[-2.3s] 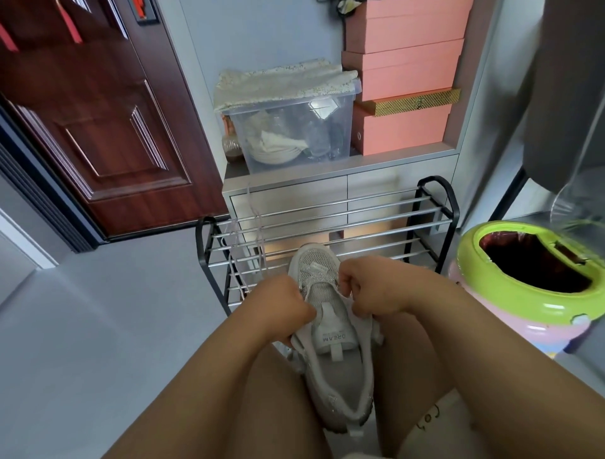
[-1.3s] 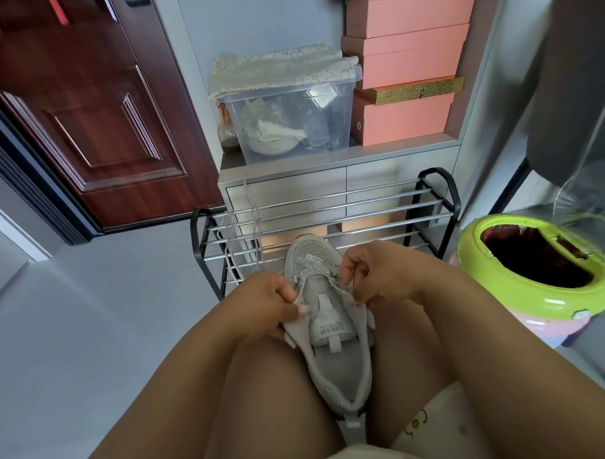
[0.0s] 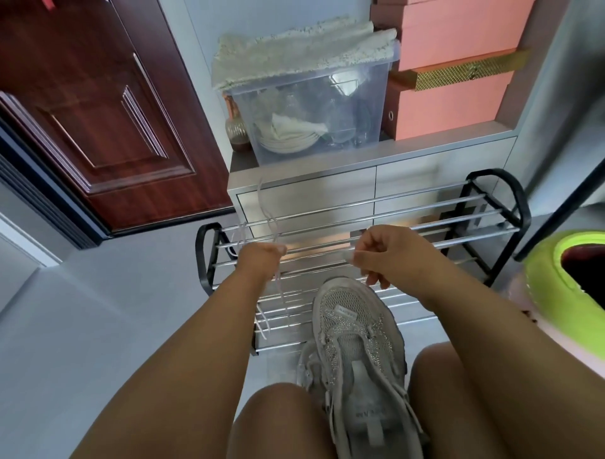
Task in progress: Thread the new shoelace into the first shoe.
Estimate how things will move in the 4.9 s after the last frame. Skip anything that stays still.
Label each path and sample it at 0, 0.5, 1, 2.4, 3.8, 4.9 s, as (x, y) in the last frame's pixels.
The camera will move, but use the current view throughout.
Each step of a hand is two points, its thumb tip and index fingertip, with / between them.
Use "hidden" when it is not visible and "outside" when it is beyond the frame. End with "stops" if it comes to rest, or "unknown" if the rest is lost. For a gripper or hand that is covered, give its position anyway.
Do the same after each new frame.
light grey mesh sneaker: (364, 388) (364, 388) (364, 388) (371, 400) (375, 407) (375, 396)
pale pink shoelace: (273, 237) (344, 202) (316, 172) (402, 290) (390, 317) (384, 351)
left hand: (283, 250)/(283, 252) (334, 160)/(342, 135) (232, 56)/(245, 19) (361, 335)/(359, 348) (352, 335)/(368, 348) (359, 347)/(367, 369)
right hand: (341, 253)/(355, 259) (325, 220)/(335, 230) (411, 189)/(403, 215) (372, 326)/(381, 317) (354, 378)/(368, 337) (407, 366)/(380, 316)

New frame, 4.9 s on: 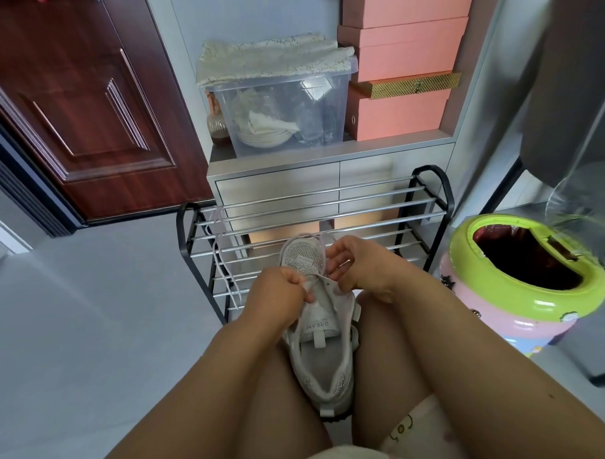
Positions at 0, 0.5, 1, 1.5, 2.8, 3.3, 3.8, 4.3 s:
pale pink shoelace: (320, 274) (320, 275) (319, 277) (283, 261) (268, 273) stops
left hand: (307, 284)/(311, 296) (317, 283)/(312, 285) (310, 310)/(303, 307) (275, 237)/(284, 250) (268, 269)/(269, 269) (267, 275)/(273, 275) (275, 277)/(276, 278) (275, 276)/(272, 281)
right hand: (341, 296)/(325, 264) (342, 295)/(326, 263) (342, 295)/(332, 263) (336, 289)/(318, 256) (293, 224)/(294, 262) (295, 236)/(295, 289) (279, 302)/(289, 291) (292, 305)/(287, 286)

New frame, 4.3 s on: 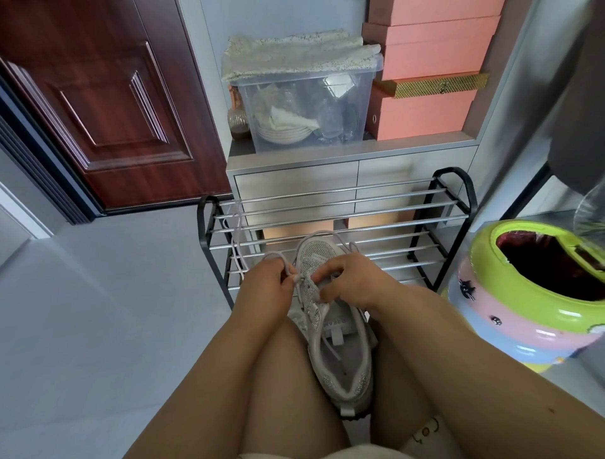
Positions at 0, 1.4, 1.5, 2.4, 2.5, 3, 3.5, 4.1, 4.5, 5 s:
pale pink shoelace: (291, 273) (298, 267) (300, 267) (301, 276) (301, 276) (305, 279) (305, 276) (306, 278) (306, 274) (297, 276)
left hand: (297, 272)/(294, 276) (319, 296)/(310, 289) (307, 292)/(308, 285) (297, 285)/(301, 283) (299, 287)/(305, 287) (309, 289)/(309, 280) (298, 285)/(306, 267) (299, 284)/(301, 271) (304, 270)/(305, 264) (295, 273)/(290, 259)
right hand: (314, 301)/(309, 282) (338, 217)/(311, 283) (337, 221)/(316, 282) (325, 293)/(317, 276) (327, 292)/(316, 277) (328, 290)/(313, 276) (335, 283)/(309, 274) (335, 282)/(324, 285) (322, 279)/(322, 290) (320, 300)/(312, 288)

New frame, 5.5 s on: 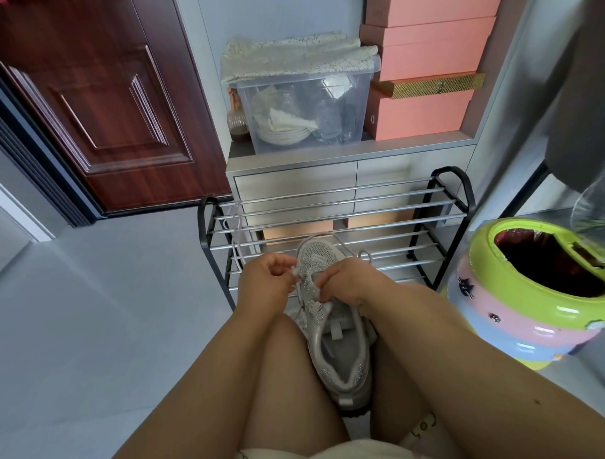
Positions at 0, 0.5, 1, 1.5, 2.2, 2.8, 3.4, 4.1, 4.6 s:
pale pink shoelace: (297, 274) (301, 275) (303, 275) (309, 277) (310, 281) (320, 277) (326, 283) (315, 277) (319, 245)
left hand: (296, 270)/(297, 263) (301, 271)/(299, 266) (301, 271)/(304, 270) (310, 278)/(310, 274) (298, 286)/(305, 270) (300, 280)/(306, 268) (322, 294)/(331, 286) (315, 280)/(322, 275) (303, 226)/(314, 228)
right hand: (321, 297)/(315, 286) (322, 297)/(317, 287) (322, 297)/(315, 289) (316, 296)/(319, 290) (311, 287)/(316, 280) (338, 281)/(346, 279) (350, 304)/(335, 286) (324, 297)/(320, 289) (330, 238)/(323, 250)

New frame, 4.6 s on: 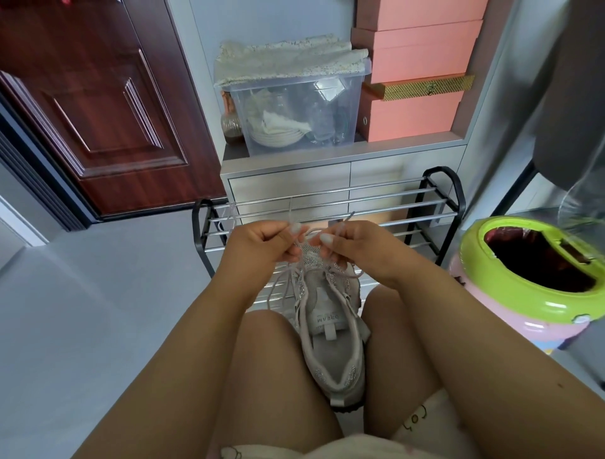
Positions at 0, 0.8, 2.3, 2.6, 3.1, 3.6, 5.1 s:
pale pink shoelace: (310, 244) (305, 233) (311, 220) (313, 221) (313, 216) (308, 222) (303, 184)
left hand: (295, 226)/(305, 227) (305, 220)/(308, 210) (311, 230)/(320, 236) (312, 224)/(324, 226) (312, 208)/(320, 219) (313, 205)/(313, 213) (292, 188)/(302, 182)
right hand: (321, 237)/(315, 250) (300, 230)/(309, 244) (295, 195)/(294, 211) (299, 178)/(295, 200) (303, 175)/(293, 191) (297, 235)/(305, 244) (305, 124)/(297, 125)

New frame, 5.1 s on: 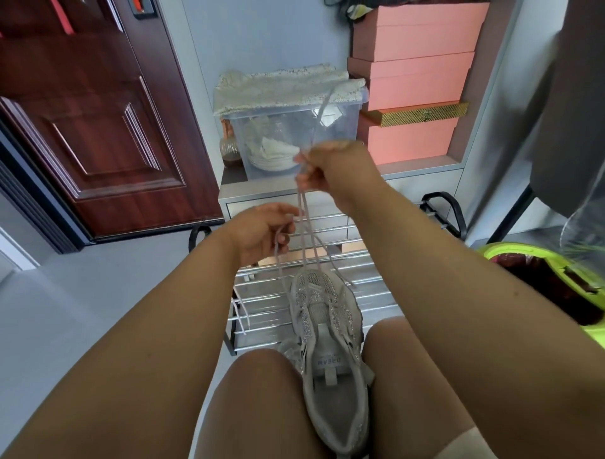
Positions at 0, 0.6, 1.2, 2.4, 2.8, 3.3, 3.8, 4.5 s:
pale pink shoelace: (304, 218) (307, 209) (304, 233) (313, 205) (308, 196) (309, 234) (297, 211) (323, 210)
left hand: (293, 221)/(303, 215) (308, 197)/(316, 210) (302, 198)/(312, 206) (312, 224)/(319, 238) (303, 190)/(312, 200) (306, 238)/(309, 254) (300, 204)/(290, 165) (258, 265)/(264, 291)
right hand: (306, 159)/(298, 161) (311, 150)/(300, 155) (301, 256)/(304, 272) (316, 155)/(309, 166) (325, 168)/(319, 169) (313, 184)/(311, 210) (302, 194)/(303, 215) (360, 168)/(350, 165)

